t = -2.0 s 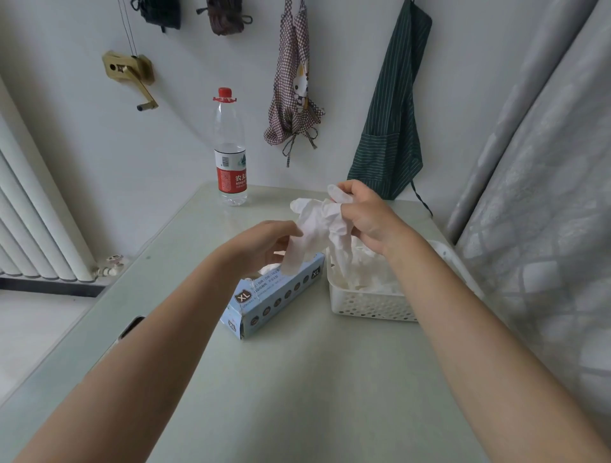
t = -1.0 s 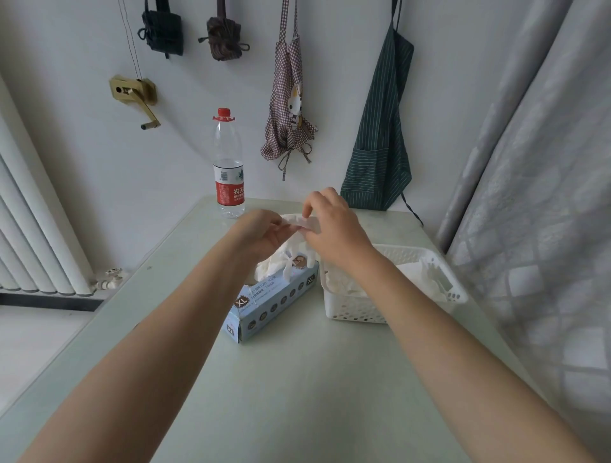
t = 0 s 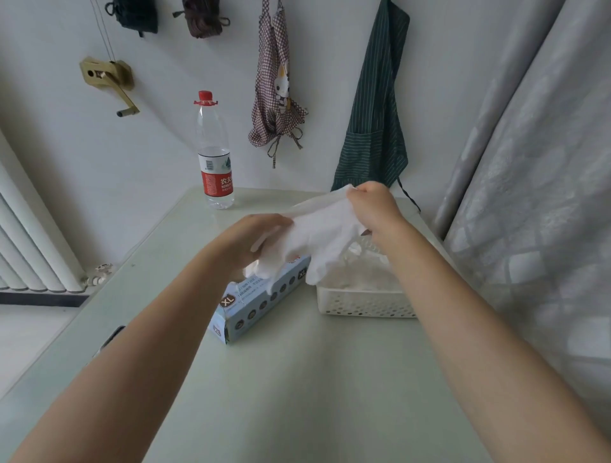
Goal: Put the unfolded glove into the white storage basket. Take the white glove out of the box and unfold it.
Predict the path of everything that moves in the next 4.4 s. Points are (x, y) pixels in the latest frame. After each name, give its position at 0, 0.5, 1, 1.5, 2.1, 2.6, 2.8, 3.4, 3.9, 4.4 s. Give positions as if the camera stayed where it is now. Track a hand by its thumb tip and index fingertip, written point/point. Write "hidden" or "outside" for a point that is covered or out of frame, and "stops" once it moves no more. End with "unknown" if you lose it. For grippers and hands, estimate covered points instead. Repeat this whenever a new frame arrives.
white disposable glove: (315, 234) (397, 251) (429, 266) (411, 268) (384, 265) stops
white disposable glove: (260, 257) (260, 257) (260, 257) (260, 257) (260, 257) (260, 240) (260, 240) (271, 232) (289, 241) (307, 243)
left hand: (290, 223)/(292, 226) (338, 224)/(341, 224) (394, 269)/(378, 248) (376, 291)/(368, 260) (258, 235)/(257, 229) (256, 238)/(252, 223) (253, 222)/(254, 216) (265, 197)/(268, 202) (258, 237)/(261, 247) (284, 205)/(297, 213)
right hand: (352, 187)/(361, 198) (420, 232)/(423, 243) (440, 256)/(431, 249) (420, 266)/(414, 257) (282, 240)/(281, 244) (264, 218)/(263, 221) (270, 200)/(268, 198) (294, 183)/(282, 216) (300, 214)/(300, 211) (295, 176)/(299, 188)

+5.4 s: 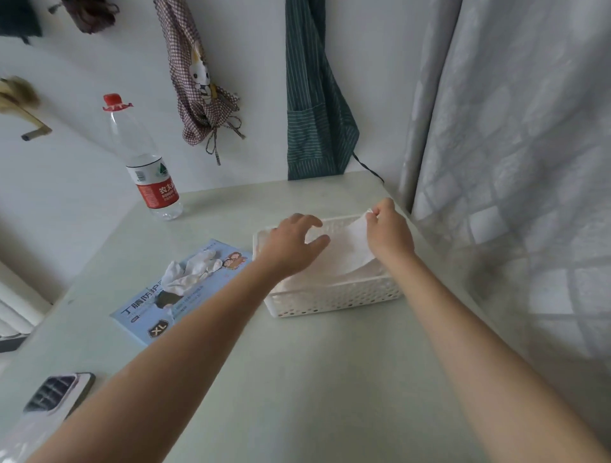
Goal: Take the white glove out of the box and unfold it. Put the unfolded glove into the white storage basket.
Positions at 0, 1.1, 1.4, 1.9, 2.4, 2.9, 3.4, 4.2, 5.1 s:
white disposable glove: (191, 271) (183, 274) (185, 276) (143, 269) (141, 240) (174, 254) (188, 266) (247, 248) (345, 259)
left hand: (325, 234)/(320, 222) (196, 272)/(192, 268) (178, 258)/(180, 260) (136, 194)/(144, 199) (130, 195)/(139, 193) (151, 213)/(153, 210) (207, 217)/(225, 219) (229, 209)/(229, 213) (340, 276)/(328, 247)
right hand: (375, 210)/(378, 213) (208, 259)/(204, 261) (209, 263)/(203, 257) (159, 247)/(167, 237) (158, 248)/(193, 225) (234, 213)/(223, 212) (184, 180)/(215, 198) (299, 204)/(311, 217) (372, 232)/(377, 221)

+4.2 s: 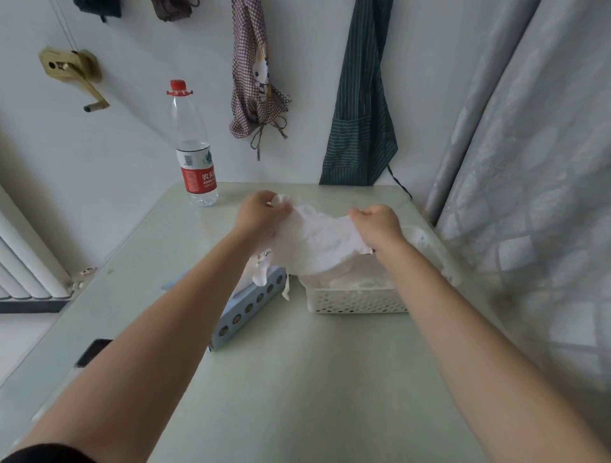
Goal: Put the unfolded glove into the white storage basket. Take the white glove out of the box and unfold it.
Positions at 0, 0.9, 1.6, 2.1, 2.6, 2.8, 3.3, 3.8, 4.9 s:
white disposable glove: (313, 242) (393, 265) (378, 269) (378, 269) (378, 269) (378, 269) (378, 269) (378, 269) hidden
white disposable glove: (238, 273) (238, 273) (239, 272) (234, 247) (252, 236) (246, 255) (247, 263) (278, 248) (366, 258)
left hand: (287, 204)/(286, 207) (379, 282)/(366, 253) (239, 245)/(230, 254) (230, 251)/(238, 229) (228, 204)/(233, 215) (227, 201)/(233, 222) (254, 203)/(261, 216) (245, 253)/(251, 250) (352, 236)/(349, 228)
right hand: (353, 209)/(366, 222) (412, 244)/(418, 235) (250, 248)/(256, 253) (241, 214)/(245, 226) (285, 193)/(278, 217) (269, 191)/(275, 221) (267, 221)/(264, 220) (296, 191)/(302, 195) (405, 234)/(403, 235)

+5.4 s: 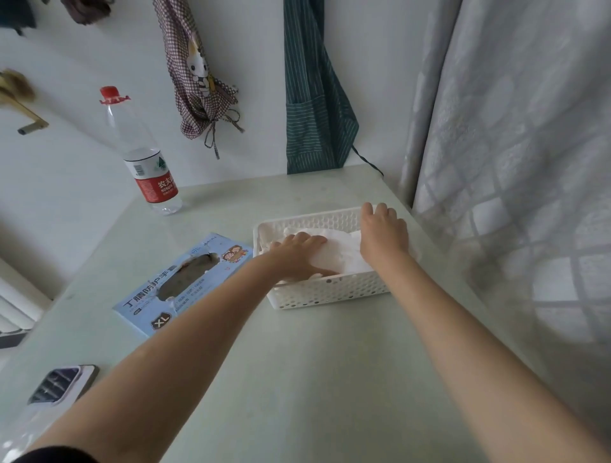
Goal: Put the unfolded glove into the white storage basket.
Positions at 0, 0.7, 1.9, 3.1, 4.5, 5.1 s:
white disposable glove: (339, 250) (322, 255) (255, 268) stops
white disposable glove: hidden hidden hidden (193, 243) (196, 249) (215, 223)
left hand: (336, 272)/(324, 237) (304, 281)/(305, 253) (166, 271)/(176, 264) (181, 261)/(185, 263) (173, 260)/(168, 237) (187, 280)/(184, 262)
right hand: (376, 230)/(371, 213) (363, 242)/(364, 231) (205, 272)/(206, 275) (207, 234)/(202, 225) (210, 231)/(212, 228) (217, 170)/(215, 170)

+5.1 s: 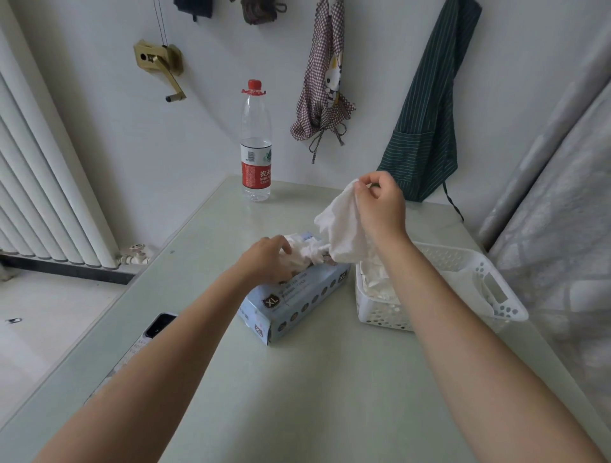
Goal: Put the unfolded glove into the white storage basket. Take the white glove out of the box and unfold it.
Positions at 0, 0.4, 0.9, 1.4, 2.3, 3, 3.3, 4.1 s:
white disposable glove: (342, 227) (373, 250) (419, 295) (425, 280) (453, 298) (501, 281) (522, 290) (473, 296)
left hand: (290, 270)/(288, 252) (340, 222)/(339, 211) (331, 209)/(328, 220) (313, 221)/(327, 222) (336, 239)/(353, 224) (429, 249)/(423, 238) (441, 301)/(425, 267) (288, 243)/(293, 243)
right hand: (361, 182)/(359, 181) (334, 205)/(332, 210) (335, 225)/(344, 206) (357, 206)/(360, 208) (354, 181)/(361, 183) (475, 245)/(478, 252) (480, 265)/(484, 250) (321, 257)/(304, 250)

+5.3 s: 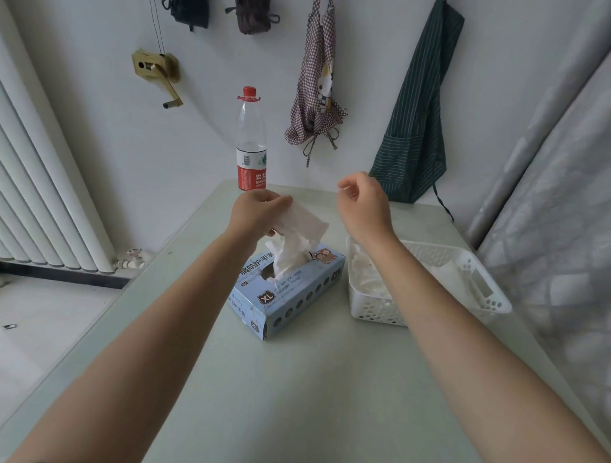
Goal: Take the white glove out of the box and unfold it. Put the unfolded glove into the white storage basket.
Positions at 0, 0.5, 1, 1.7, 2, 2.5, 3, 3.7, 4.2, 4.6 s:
white disposable glove: (294, 234) (300, 228) (333, 245) (350, 254) (405, 272) (418, 279) (428, 280) stops
white disposable glove: hidden hidden (292, 259) (292, 259) (292, 259) (292, 259) (290, 261) (288, 263) (290, 239) (312, 246)
left hand: (288, 200)/(288, 205) (292, 211)/(292, 203) (350, 235)/(354, 226) (333, 231)/(330, 223) (400, 248)/(398, 241) (411, 292)/(403, 268) (323, 226)/(318, 233) (291, 259)/(290, 253) (289, 194)/(288, 195) (302, 216)/(315, 197)
right hand: (342, 190)/(339, 186) (330, 209)/(328, 210) (334, 190)/(343, 202) (410, 229)/(409, 232) (456, 248)/(455, 259) (463, 264)/(466, 257) (378, 227)/(383, 236) (297, 254)/(295, 252) (308, 217)/(308, 218) (321, 202)/(320, 204)

